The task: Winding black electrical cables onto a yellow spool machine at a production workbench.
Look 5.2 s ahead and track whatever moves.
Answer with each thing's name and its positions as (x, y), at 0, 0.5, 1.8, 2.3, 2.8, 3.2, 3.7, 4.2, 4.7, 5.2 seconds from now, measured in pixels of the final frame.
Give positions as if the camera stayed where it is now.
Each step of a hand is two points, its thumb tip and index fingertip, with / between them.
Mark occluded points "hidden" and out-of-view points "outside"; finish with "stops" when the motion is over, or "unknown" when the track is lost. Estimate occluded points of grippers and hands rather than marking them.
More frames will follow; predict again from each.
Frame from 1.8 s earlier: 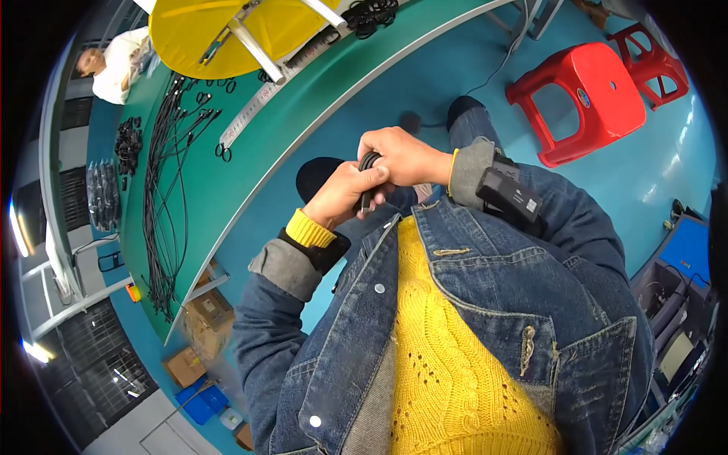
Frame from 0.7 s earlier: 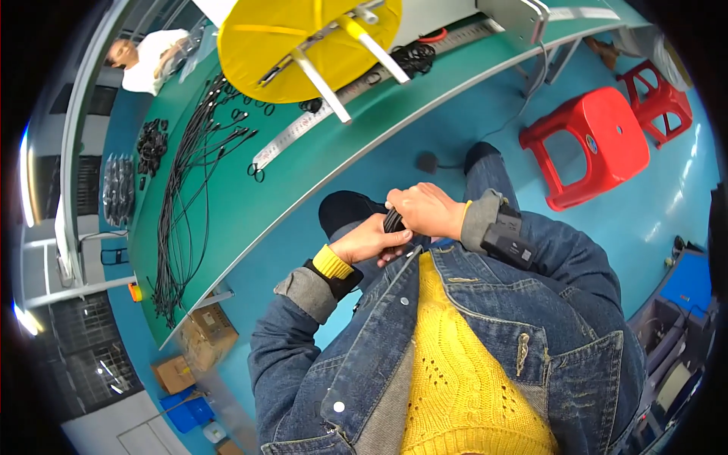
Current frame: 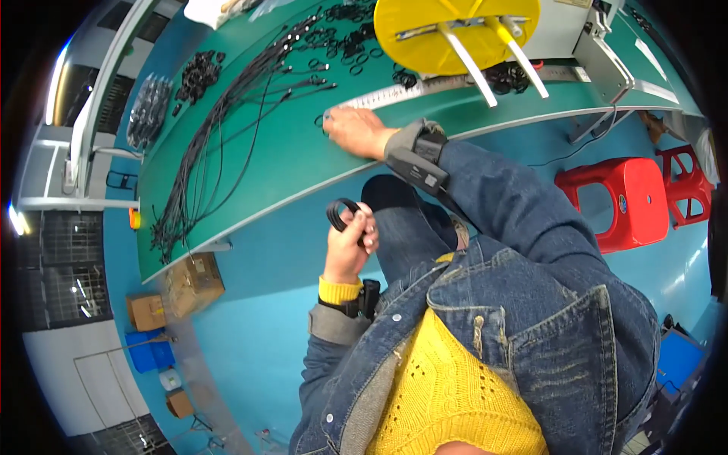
coiled black cable: (344, 215) (348, 178) (447, 185) (452, 187) (471, 196) (471, 190) (462, 209) (470, 200) (271, 133) (240, 136)
small black elastic band: (326, 127) (394, 158) (495, 191) (462, 191) hidden hidden hidden hidden hidden hidden
bunch of long black cables: (207, 131) (207, 131) (207, 131) (207, 131) (207, 131) (207, 131) (207, 131) (207, 131) (207, 131) (220, 111)
left hand: (360, 213)/(365, 214) (368, 174)/(374, 164) (472, 199)/(469, 203) (469, 218)/(472, 212) (472, 193)/(483, 196) (458, 196)/(463, 191) (477, 230)/(475, 228) (471, 212)/(463, 207) (285, 142)/(294, 146) (234, 115)/(219, 101)
right hand: (332, 142)/(331, 135) (390, 161)/(394, 168) (495, 203)/(484, 202) (467, 215)/(463, 198) (480, 190)/(483, 185) (485, 190)/(490, 185) (472, 210)/(473, 196) (451, 201)/(467, 191) (469, 202)/(472, 214) (499, 226)/(502, 231)

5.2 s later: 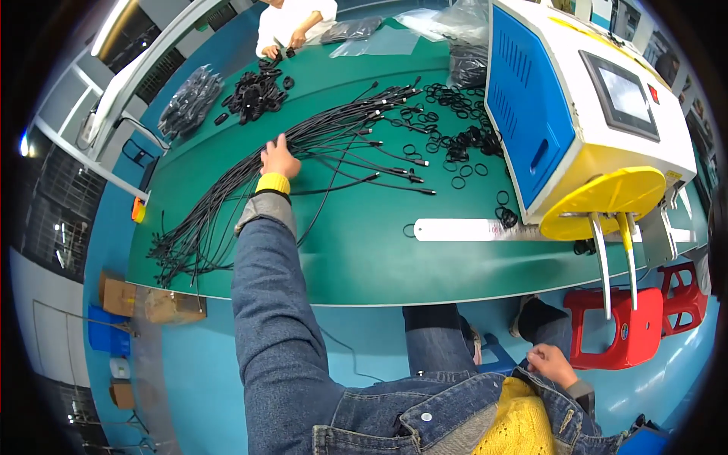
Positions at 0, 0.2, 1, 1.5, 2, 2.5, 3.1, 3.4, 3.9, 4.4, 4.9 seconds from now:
coiled black cable: (321, 211) (305, 204) (254, 183) (254, 183) (254, 183) (283, 155) (302, 122) (311, 108) (326, 86) stops
bunch of long black cables: (279, 148) (290, 139) (286, 200) (287, 181) (269, 185) (284, 190) stops
black cable: hidden hidden hidden hidden hidden hidden hidden hidden hidden (300, 161) (311, 338)
left hand: (294, 160)/(281, 135) (302, 148)/(300, 124) (292, 193)/(298, 184) (287, 147)/(275, 136) (271, 157)/(262, 153) (283, 159)/(277, 161) (254, 103)/(238, 101) (294, 147)/(293, 135) (325, 183)/(308, 172) (302, 165)/(296, 162) (307, 338)/(310, 332)
right hand: (530, 358)/(529, 361) (539, 368)/(538, 372) (513, 337)/(514, 332) (462, 288)/(465, 277) (464, 285)/(466, 277) (462, 287)/(464, 279) (470, 282)/(470, 274) (469, 281)/(468, 273) (465, 273)/(467, 270) (456, 278)/(461, 275) (469, 327)/(491, 283)

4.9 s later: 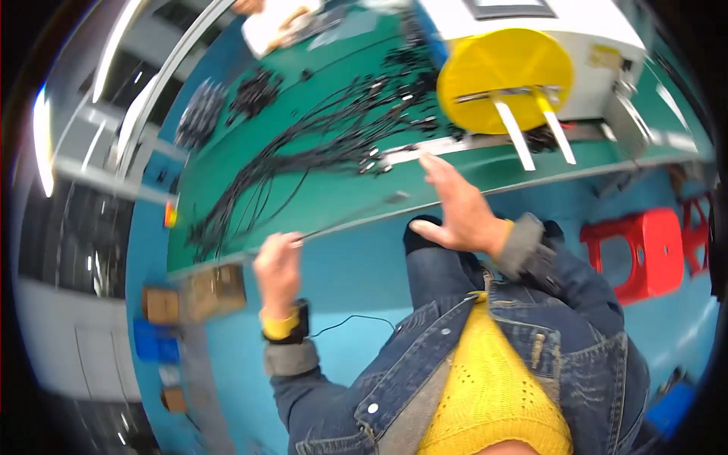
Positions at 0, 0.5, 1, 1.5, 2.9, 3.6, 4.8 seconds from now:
black cable: (298, 239) (486, 276) (523, 249) (517, 117) (515, 125) (543, 126) (532, 133)
left hand: (295, 239)/(297, 234) (480, 291)/(481, 288) (500, 254)/(501, 260) (506, 123)/(505, 116) (488, 138)/(487, 122) (529, 139)/(527, 115) (519, 134)/(506, 122)
right hand: (422, 216)/(423, 169) (530, 268)/(527, 265) (595, 239)/(610, 218) (548, 135)/(558, 136) (563, 244)/(564, 246) (548, 175)/(555, 176) (531, 145)/(548, 120)

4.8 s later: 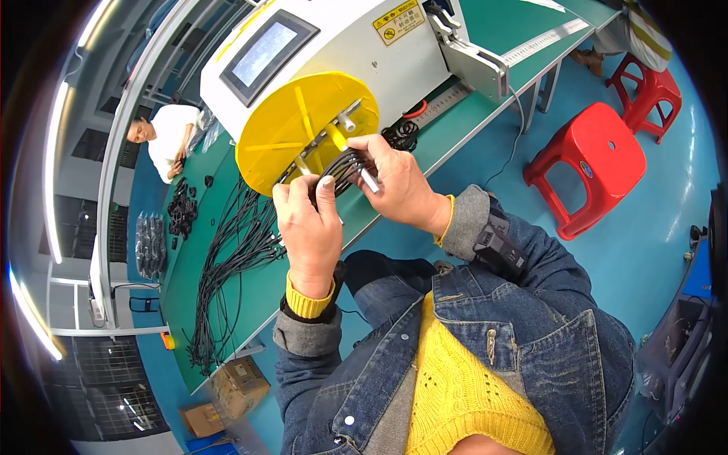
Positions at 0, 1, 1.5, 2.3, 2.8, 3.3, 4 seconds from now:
black cable: (344, 171) (405, 248) (403, 273) (404, 260) (397, 258) (349, 258) (382, 247)
left hand: (325, 186)/(314, 180) (399, 261)/(384, 255) (420, 264)/(421, 272) (424, 276)/(422, 276) (417, 274)/(413, 273) (372, 254)/(373, 255) (400, 247)/(398, 250)
right hand: (354, 178)/(354, 144) (409, 232)/(414, 216) (415, 258)/(415, 246) (409, 257)/(407, 250) (406, 262)/(393, 248) (362, 205)/(365, 201) (400, 243)/(403, 246)

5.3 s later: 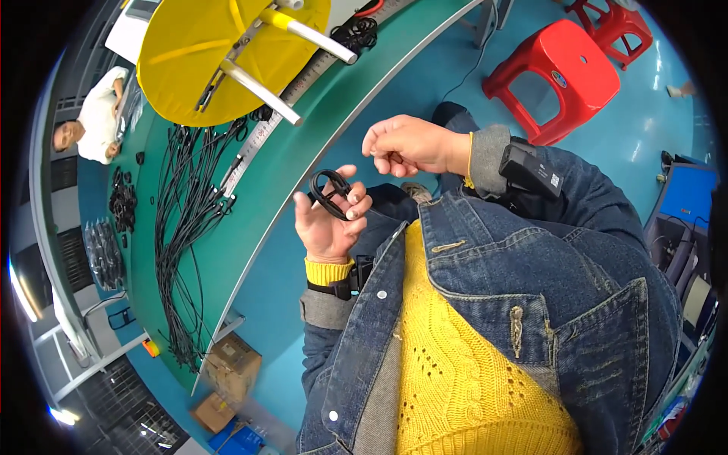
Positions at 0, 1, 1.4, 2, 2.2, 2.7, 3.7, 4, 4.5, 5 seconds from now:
black cable: (332, 195) (332, 211) hidden hidden hidden hidden hidden hidden hidden hidden
yellow spool disc with pegs: (233, 48) (233, 48) (233, 48) (233, 48) (233, 48) (233, 48) (233, 48) (233, 48) (231, 29) (239, 37)
black cable: hidden hidden hidden hidden (198, 250) (251, 279) (307, 139) (261, 63) (236, 55) (248, 61)
left hand: (312, 198)/(350, 164) (345, 213)/(346, 213) (179, 239)/(174, 230) (200, 250)/(192, 246) (204, 246)/(197, 246) (245, 279)/(238, 273) (292, 149)/(289, 131) (249, 96)/(245, 81) (235, 91)/(231, 75) (231, 121)/(220, 105)
right hand: (373, 148)/(370, 156) (367, 195)/(396, 200) (399, 188)/(408, 190) (410, 184)/(416, 185) (411, 187)/(418, 188) (376, 199)/(357, 170) (416, 52)/(415, 23) (320, 37)/(318, 24) (417, 56)/(419, 54) (447, 102)/(450, 102)

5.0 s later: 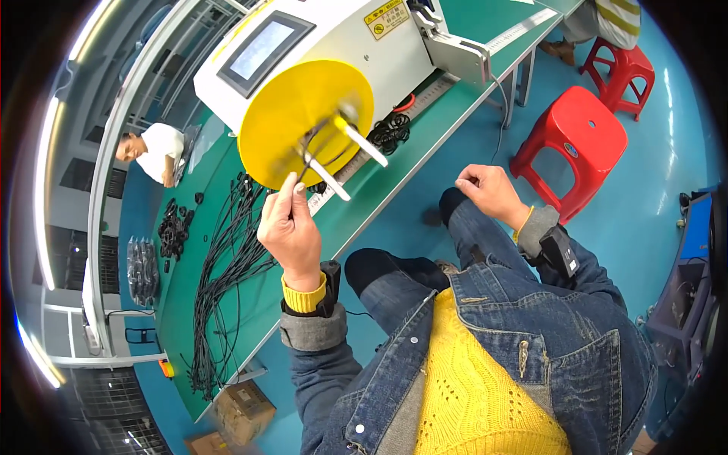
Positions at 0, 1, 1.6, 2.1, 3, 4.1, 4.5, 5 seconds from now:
black cable: (313, 146) (346, 147) (345, 155) (351, 155) (398, 264) (419, 267) stops
left hand: (299, 188)/(291, 175) (343, 163)/(330, 139) (342, 175)/(300, 146) (356, 168)/(336, 155) (382, 230)/(404, 239) (438, 276)/(434, 268) (436, 281)/(436, 279) (432, 276)/(430, 271)
right hand: (461, 183)/(464, 183) (360, 171)/(374, 166) (348, 177)/(347, 102) (344, 170)/(351, 132) (400, 247)/(402, 234) (413, 259)/(411, 249) (414, 263)/(407, 256) (412, 271)/(411, 258)

